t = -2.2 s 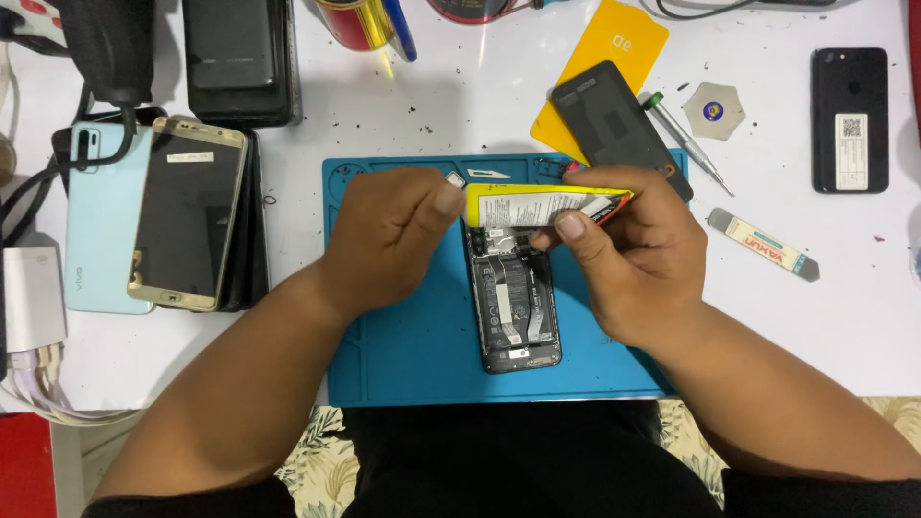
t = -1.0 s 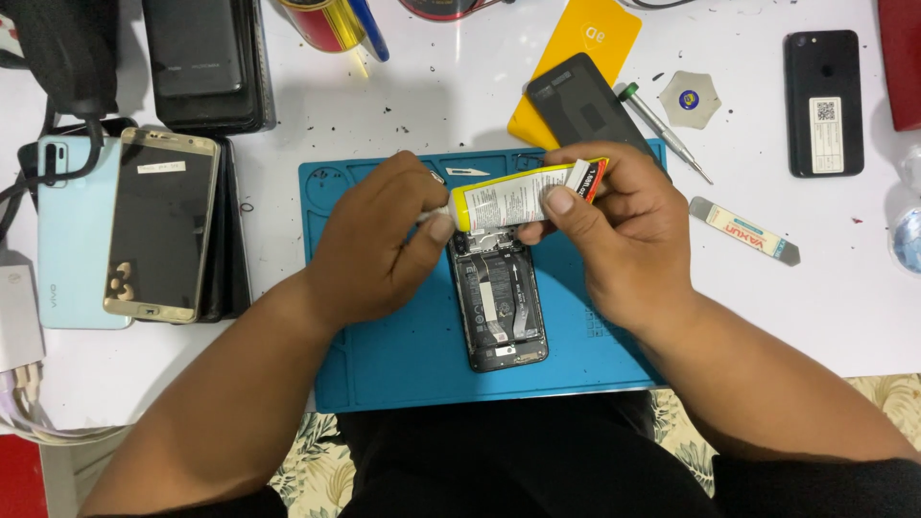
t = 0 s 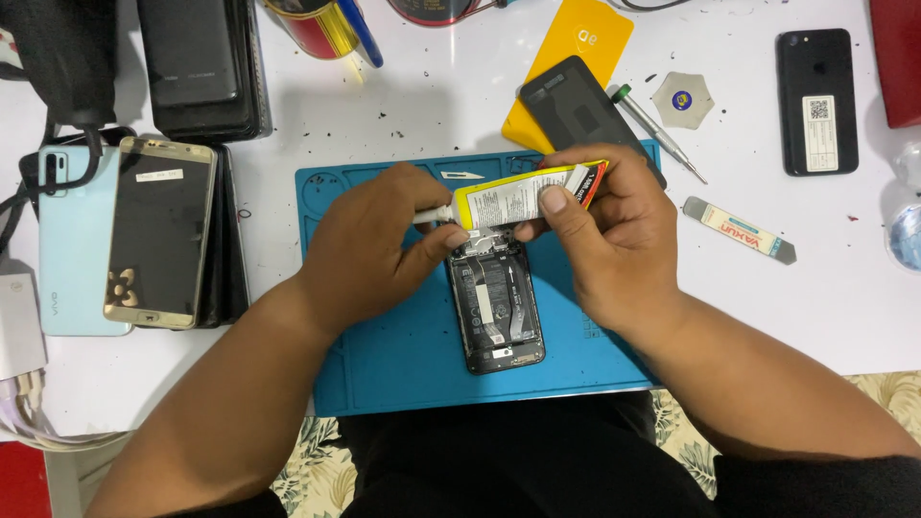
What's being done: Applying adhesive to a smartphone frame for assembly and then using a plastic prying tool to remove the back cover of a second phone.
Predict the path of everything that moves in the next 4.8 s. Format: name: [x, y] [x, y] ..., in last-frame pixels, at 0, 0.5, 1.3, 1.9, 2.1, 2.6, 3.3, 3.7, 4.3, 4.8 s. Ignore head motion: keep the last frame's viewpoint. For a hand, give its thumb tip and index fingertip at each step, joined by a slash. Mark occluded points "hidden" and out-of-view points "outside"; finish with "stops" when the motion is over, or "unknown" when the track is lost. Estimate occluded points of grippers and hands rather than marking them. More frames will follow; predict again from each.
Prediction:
yellow and white glue tube: [524, 199] [517, 200] [495, 195] [507, 201] [518, 195] [504, 196] [526, 204] [533, 169] [524, 177] [529, 178]
small white glue cap: [427, 216] [408, 224] [418, 220] [425, 218] [427, 217] hidden hidden hidden [374, 170] [362, 162]
left hand: [459, 236]/[449, 202] [436, 223]/[435, 233] [416, 172]/[465, 194] [425, 184]/[464, 212] [458, 227]/[452, 216] [419, 179]/[457, 196] [355, 128]/[394, 162] [410, 168]/[433, 168] [415, 167]/[418, 171] [399, 157]/[405, 167]
right hand: [547, 194]/[553, 166] [547, 201]/[549, 167] [531, 204]/[535, 177] [539, 203]/[547, 177] [548, 193]/[557, 162] [541, 205]/[548, 175] [567, 215]/[586, 177] [561, 184]/[580, 147] [547, 187]/[571, 148] [555, 190]/[581, 157]

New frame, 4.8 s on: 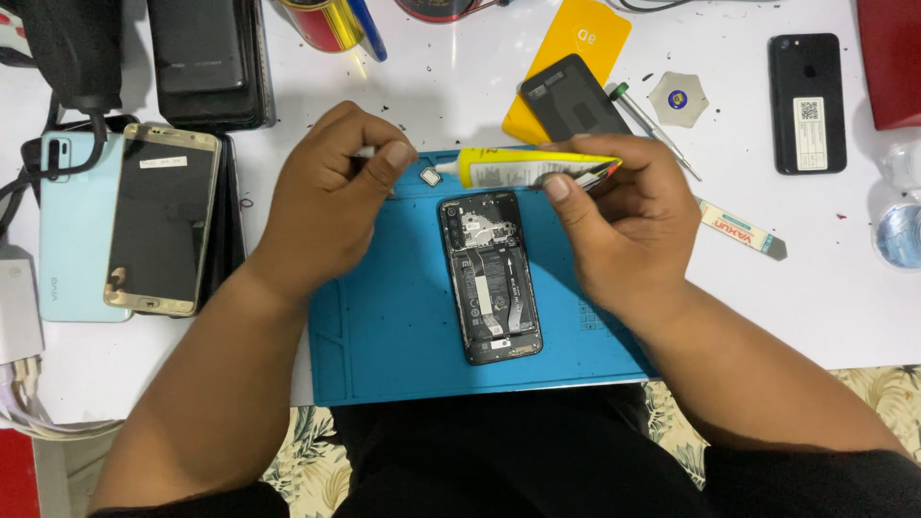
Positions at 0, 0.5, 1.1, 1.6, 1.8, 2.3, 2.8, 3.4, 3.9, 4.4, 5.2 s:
yellow and white glue tube: [530, 168] [523, 173] [594, 147] [509, 200] [503, 197] [502, 192] [501, 192] [509, 188] [519, 185] [529, 185] [558, 169]
small white glue cap: [366, 151] [388, 171] [362, 155] [369, 157] [372, 159] [378, 162] [379, 163] [382, 165] [387, 166] stops
left hand: [403, 146]/[408, 156] [432, 169]/[444, 169] [401, 138]/[406, 155] [398, 143]/[399, 168] [403, 145]/[401, 168] [408, 148]/[407, 170] [409, 150]/[408, 173] [413, 153]/[409, 177] [416, 156]/[408, 181] stops
right hand: [555, 181]/[581, 148] [547, 186]/[573, 152] [614, 137]/[637, 131] [506, 196]/[520, 174] [500, 194]/[516, 172] [498, 190]/[512, 164] [500, 187]/[513, 166] [503, 182]/[519, 162] [516, 176]/[530, 157] [525, 173]/[538, 153] [554, 155]/[567, 132]

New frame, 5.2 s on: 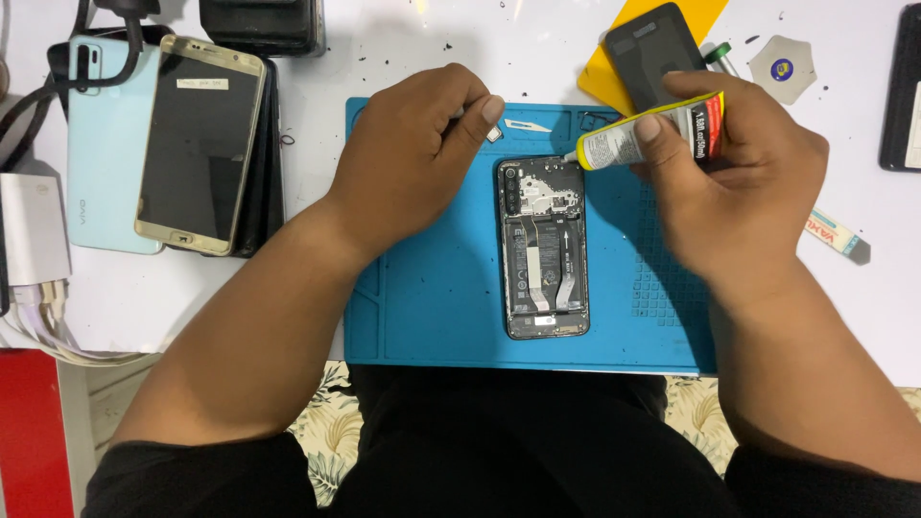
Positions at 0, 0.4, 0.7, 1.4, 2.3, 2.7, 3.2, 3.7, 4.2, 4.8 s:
yellow and white glue tube: [648, 134] [657, 132] [662, 134] [663, 143] [657, 166] [655, 171] [649, 183] [641, 194] [631, 213] [626, 228]
right hand: [647, 116]/[667, 90] [660, 109]/[678, 84] [667, 113]/[681, 87] [667, 123]/[679, 95] [657, 140]/[663, 108] [653, 145]/[656, 117] [645, 155]/[641, 138] [634, 169]/[629, 150] [619, 192]/[614, 171] [604, 204]/[605, 190]

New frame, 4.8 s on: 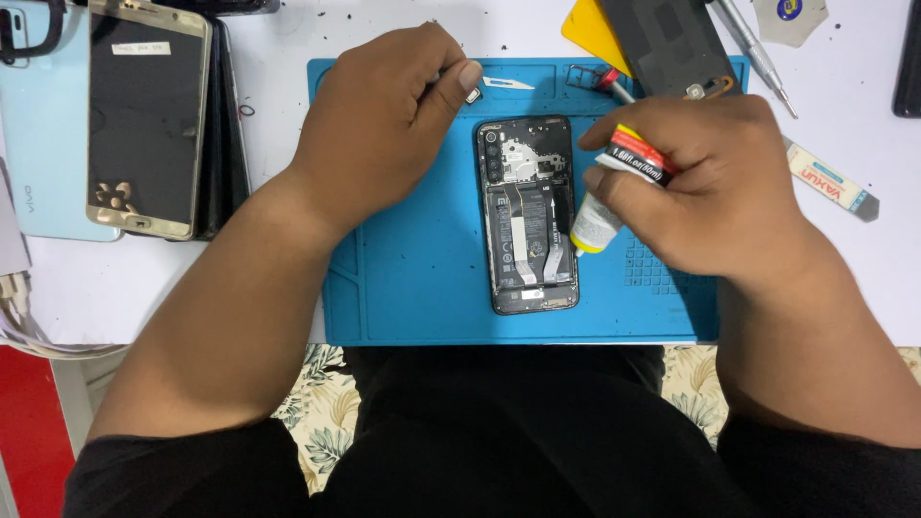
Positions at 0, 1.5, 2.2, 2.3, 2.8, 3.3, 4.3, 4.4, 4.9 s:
yellow and white glue tube: [616, 191] [570, 249] [542, 260] [540, 257] [543, 228] [553, 197] [557, 159] [558, 158] [556, 150]
right hand: [592, 165]/[593, 150] [543, 246]/[533, 218] [523, 260]/[519, 242] [523, 255]/[519, 237] [530, 226]/[531, 197] [538, 189]/[547, 168] [553, 147]/[560, 125] [553, 147]/[561, 121] [554, 137]/[563, 111]

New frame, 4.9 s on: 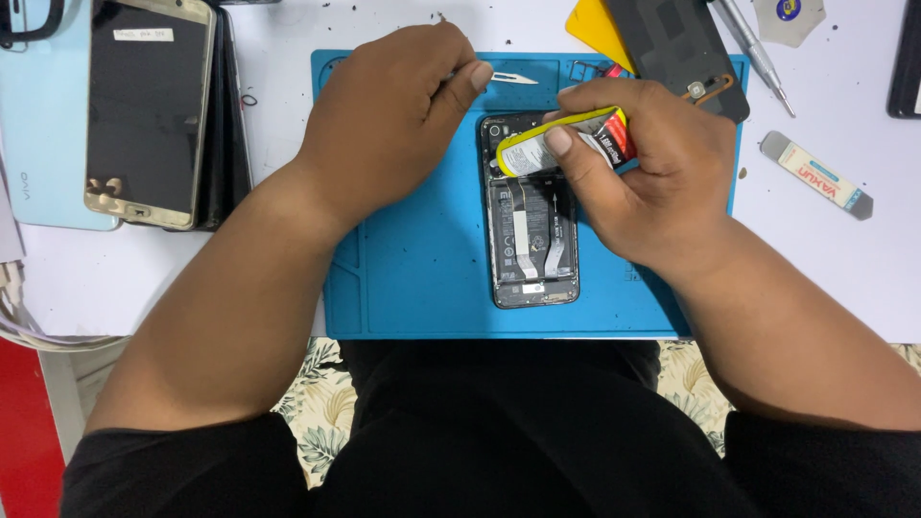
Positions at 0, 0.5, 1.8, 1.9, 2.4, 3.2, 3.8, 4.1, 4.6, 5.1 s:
yellow and white glue tube: [561, 142] [562, 126] [626, 91] [634, 89] [653, 100] [707, 55] [684, 68] stops
small white glue cap: hidden hidden hidden hidden [447, 61] [483, 81] [492, 104] stops
left hand: [482, 71]/[457, 94] [483, 72]/[459, 98] [480, 74]/[458, 99] [481, 71]/[462, 95] [476, 67]/[483, 19] [505, 99]/[533, 65] [519, 125]/[551, 89] [518, 133]/[550, 84] [518, 128]/[551, 90] [516, 130]/[549, 92]
right hand: [560, 130]/[568, 104] [560, 117]/[571, 93] [624, 69]/[644, 52] [634, 67]/[651, 49] [657, 76]/[669, 56] [741, 47]/[716, 7] [689, 65]/[688, 26] [686, 63]/[681, 24] [692, 70]/[698, 31] [686, 69]/[691, 28]

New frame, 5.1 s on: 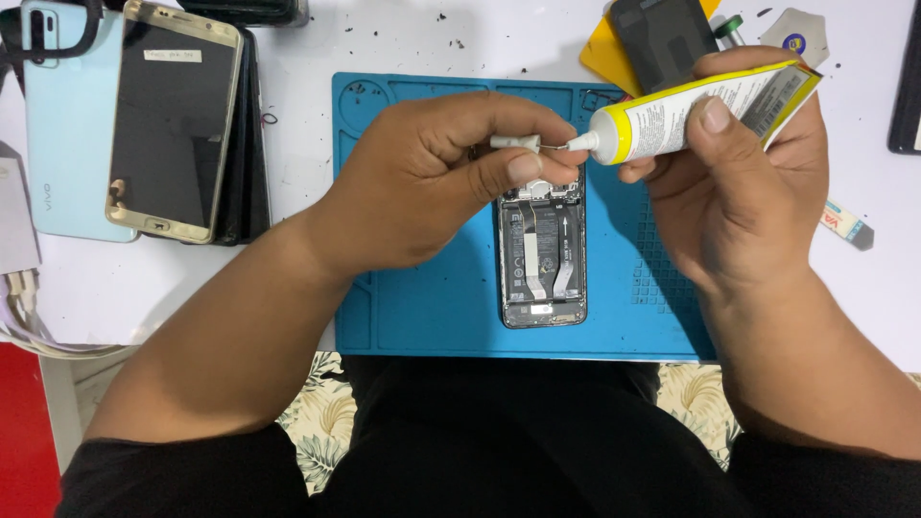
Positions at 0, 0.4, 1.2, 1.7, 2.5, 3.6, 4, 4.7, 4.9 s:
yellow and white glue tube: [696, 114] [696, 112] [697, 117] [658, 147] [652, 142] outside outside [429, 40] [429, 40]
small white glue cap: [514, 142] [515, 141] [516, 143] [519, 138] hidden [367, 40] [376, 48] [376, 82] [376, 91]
black phone back cover: [663, 39] [663, 39] [663, 39] [663, 39] [663, 39] [678, 61] [676, 59] [706, 88] [607, 100]
left hand: [537, 168]/[568, 131] [536, 169]/[568, 130] [535, 169]/[567, 132] [532, 160]/[548, 103] [522, 139]/[517, 153] [407, 9]/outside [422, 32]/outside [487, 68]/outside [559, 195]/[553, 164]
right hand: [700, 113]/[704, 72] [700, 112]/[702, 72] [698, 118]/[701, 75] [651, 157]/[668, 115] [641, 140]/[645, 119] [652, 112]/[715, 40] [649, 119]/[717, 31] [752, 68]/[828, 18] [647, 122]/[711, 65]

